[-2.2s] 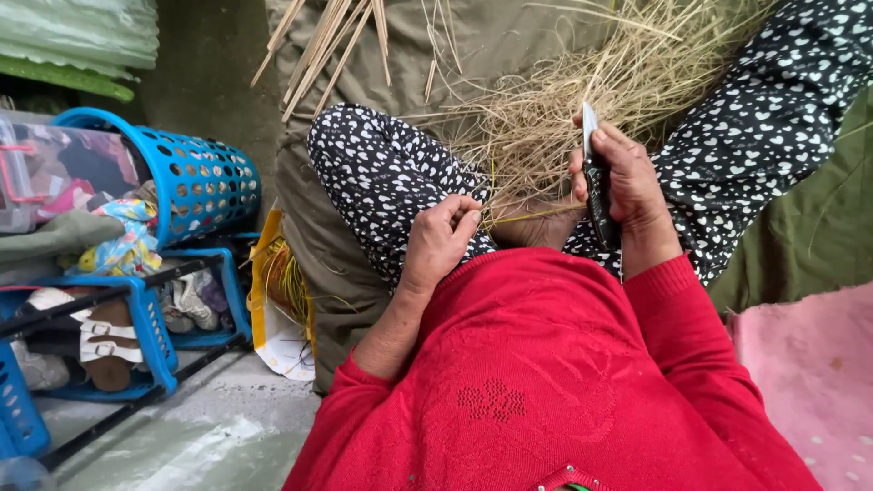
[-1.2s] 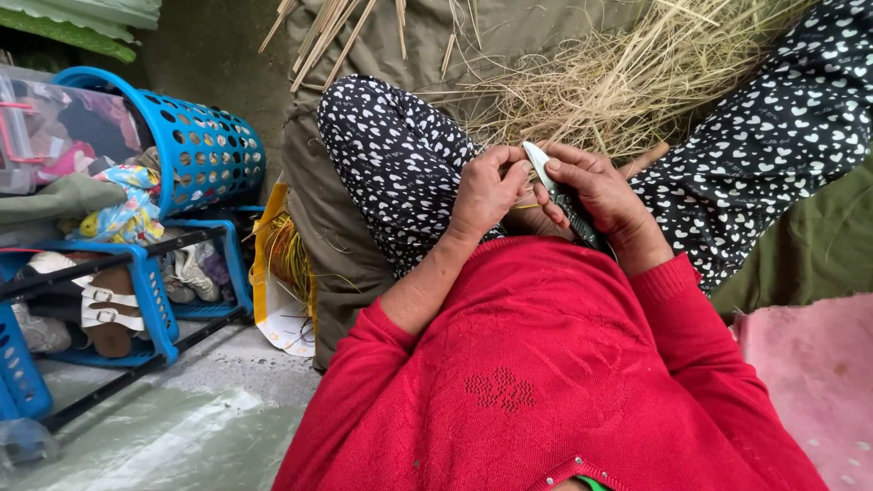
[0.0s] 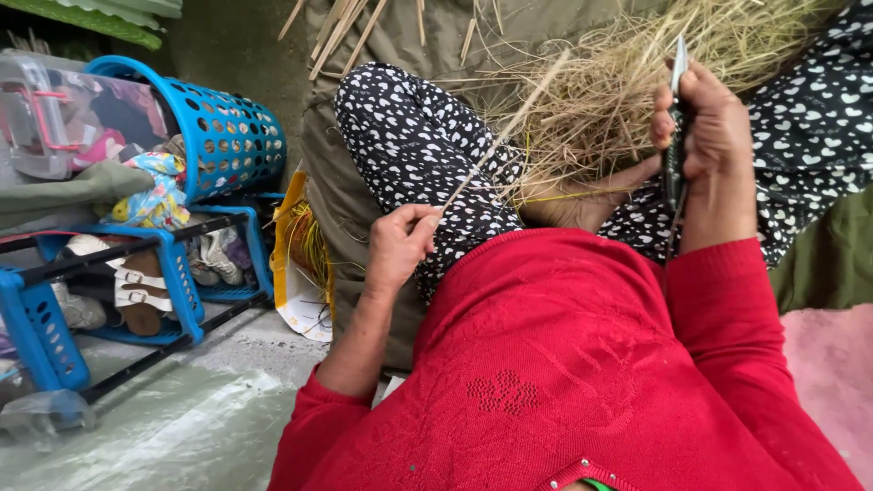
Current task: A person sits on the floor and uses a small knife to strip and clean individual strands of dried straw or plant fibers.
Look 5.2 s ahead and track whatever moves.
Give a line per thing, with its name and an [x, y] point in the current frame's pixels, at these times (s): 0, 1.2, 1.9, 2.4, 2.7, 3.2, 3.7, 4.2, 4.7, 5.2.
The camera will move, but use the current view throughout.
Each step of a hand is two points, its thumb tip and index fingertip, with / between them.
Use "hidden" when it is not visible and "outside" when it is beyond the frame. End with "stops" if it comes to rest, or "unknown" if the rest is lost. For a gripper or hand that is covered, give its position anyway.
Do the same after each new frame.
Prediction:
small knife with black handle: [675, 128] [609, 165] [585, 183] [570, 203] [575, 198] [584, 188] [596, 180] [647, 149] [589, 186] [604, 177]
long thin straw strip: [505, 132] [603, 112] [565, 81] [606, 94] [603, 90] [604, 100] [596, 109] [590, 135] [606, 108] [597, 114]
left hand: [434, 222]/[439, 216] [495, 211]/[500, 203] [499, 175]/[504, 168] [518, 177]/[523, 172] [517, 181]/[526, 177] [509, 194]/[518, 190] [501, 213]/[510, 208] [489, 238]/[499, 230] [502, 207]/[511, 205] [499, 223]/[510, 220]
right hand: [687, 65]/[672, 52] [603, 138]/[585, 129] [579, 152]/[558, 123] [558, 175]/[531, 163] [564, 170]/[540, 156] [576, 159]/[551, 141] [588, 149]/[562, 131] [639, 118]/[620, 112] [582, 156]/[555, 142] [609, 141]/[582, 115]

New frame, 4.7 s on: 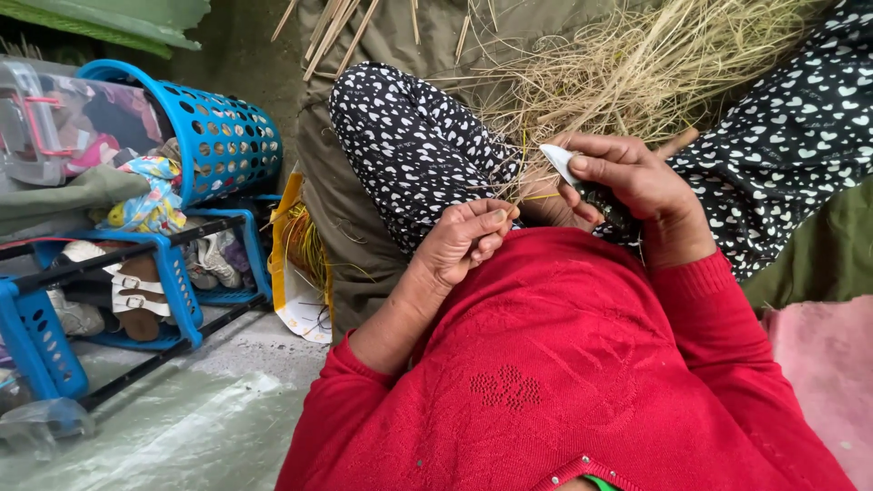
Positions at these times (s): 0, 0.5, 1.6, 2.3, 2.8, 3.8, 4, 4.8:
small knife with black handle: [588, 190] [602, 180] [621, 174] [595, 176] [655, 143] [577, 183] [609, 163] [571, 205]
long thin straw strip: [603, 112] [594, 118] [554, 101] [593, 112] [576, 138] [592, 110] [588, 120] [590, 100]
left hand: [502, 212]/[511, 209] [499, 227]/[510, 224] [483, 207]/[492, 200] [500, 207]/[505, 197] [467, 229]/[471, 222] [496, 196]/[500, 191] [489, 210]/[490, 205] [507, 191]/[510, 185]
right hand: [579, 160]/[553, 146] [607, 144]/[579, 119] [613, 143]/[588, 109] [590, 147]/[570, 137] [650, 102]/[628, 95] [571, 155]/[552, 143] [597, 132]/[578, 119] [560, 177]/[533, 159]

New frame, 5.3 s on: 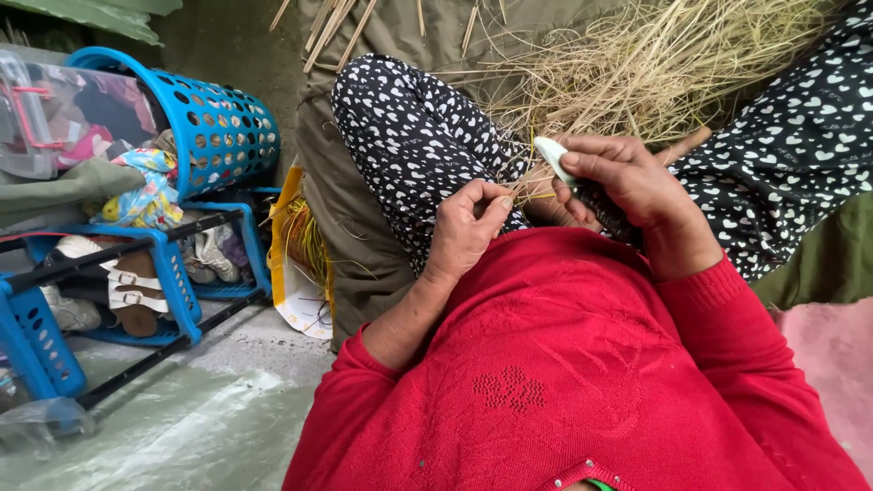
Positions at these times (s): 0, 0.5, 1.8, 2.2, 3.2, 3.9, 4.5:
small knife with black handle: [584, 188] [651, 133] [635, 157] [776, 95] [620, 175] [630, 169] [607, 179]
long thin straw strip: [597, 104] [577, 126] [590, 127] [577, 138] [570, 65] [567, 47] [621, 90]
left hand: [509, 203]/[512, 196] [476, 227]/[480, 221] [487, 227]/[491, 224] [465, 225]/[469, 225] [549, 109]/[548, 88] [555, 106]/[564, 97] [533, 176]/[539, 171]
right hand: [573, 162]/[551, 145] [640, 86]/[620, 77] [620, 129]/[596, 116] [801, 17]/[789, 3] [611, 127]/[603, 128] [630, 118]/[607, 106] [596, 134]/[577, 125]

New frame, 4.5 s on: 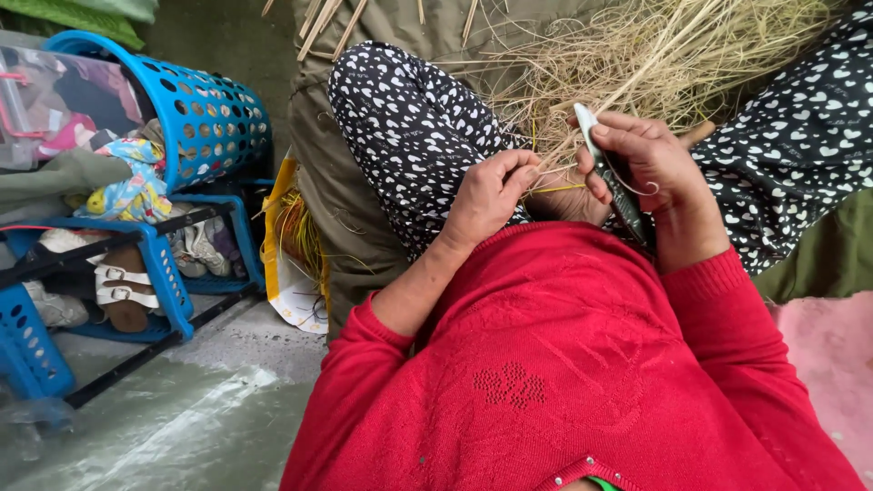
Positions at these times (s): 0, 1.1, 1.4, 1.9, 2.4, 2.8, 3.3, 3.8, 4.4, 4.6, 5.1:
small knife with black handle: [610, 175] [593, 182] [591, 179] [650, 138] [703, 105] [672, 139] [582, 197] [609, 165] [637, 150] [673, 126] [750, 104]
long thin straw strip: [628, 85] [628, 85] [621, 90] [602, 118] [585, 130] [578, 120] [612, 91] [605, 106] [604, 117] [594, 128] [552, 105]
left hand: [536, 170]/[542, 165] [546, 169]/[551, 166] [533, 179]/[538, 176] [508, 222]/[509, 224] [470, 234]/[472, 235] [493, 204]/[496, 206] [529, 180]/[533, 182] [517, 195]/[522, 197] [499, 219]/[506, 219] [483, 230]/[488, 228] [460, 216]/[461, 216]
right hand: [601, 129]/[581, 120] [585, 149]/[563, 132] [584, 148]/[567, 135] [637, 96]/[625, 92] [705, 40]/[684, 34] [668, 97]/[652, 111] [567, 167]/[546, 156] [601, 129]/[586, 126] [621, 115]/[607, 114] [665, 84]/[650, 77] [773, 25]/[757, 32]

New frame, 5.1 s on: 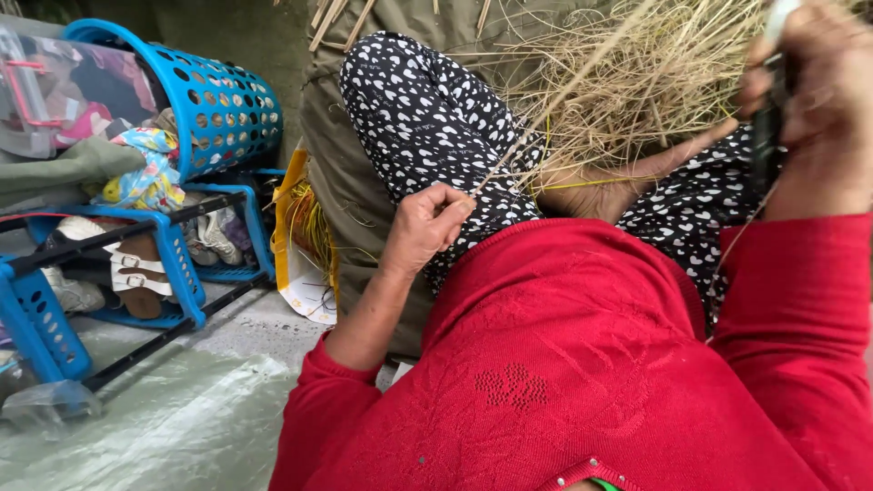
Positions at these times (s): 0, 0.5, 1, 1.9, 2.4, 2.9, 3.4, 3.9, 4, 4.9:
small knife with black handle: [769, 93] [574, 186] [591, 176] [614, 155] [610, 186] [635, 160] [682, 131] [605, 193] [620, 180] [663, 138]
long thin straw strip: [562, 95] [616, 88] [619, 91] [613, 93] [622, 94] [621, 105] [613, 126] [627, 88] [629, 91] [615, 116]
left hand: [468, 209]/[468, 209] [526, 169]/[526, 169] [524, 176]/[524, 174] [522, 185]/[527, 184] [531, 192]/[533, 196] [515, 210]/[525, 206] [506, 226]/[514, 225] [541, 179]/[550, 181] [539, 183]/[545, 187] [516, 203]/[526, 204]
right hand: [795, 10]/[778, 17] [559, 155]/[540, 147] [580, 144]/[561, 127] [601, 118]/[576, 105] [599, 156]/[588, 164] [624, 131]/[606, 137] [675, 92]/[649, 81] [592, 161]/[579, 171] [610, 149]/[599, 159] [657, 101]/[638, 106]

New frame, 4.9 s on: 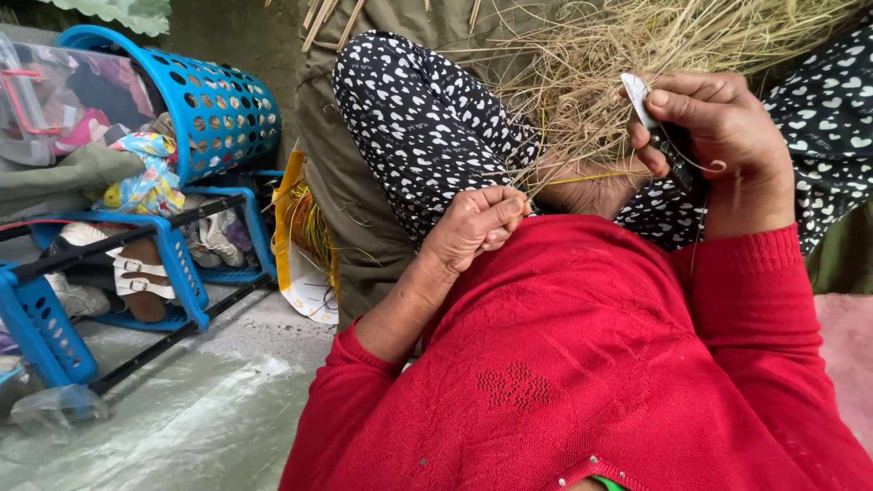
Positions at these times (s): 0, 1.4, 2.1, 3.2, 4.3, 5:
small knife with black handle: [663, 138] [670, 156] [584, 212] [648, 149] [602, 205] [714, 127]
long thin straw strip: [614, 116] [620, 125] [618, 96] [618, 106] [631, 102] [616, 133]
left hand: [516, 205]/[526, 206] [524, 215]/[534, 213] [535, 184]/[543, 175] [507, 204]/[514, 194] [534, 193]/[545, 195] [510, 229]/[521, 228]
right hand: [656, 100]/[638, 105] [657, 117]/[637, 116] [566, 178]/[541, 166] [634, 114]/[622, 113] [588, 172]/[565, 173] [709, 73]/[705, 80]

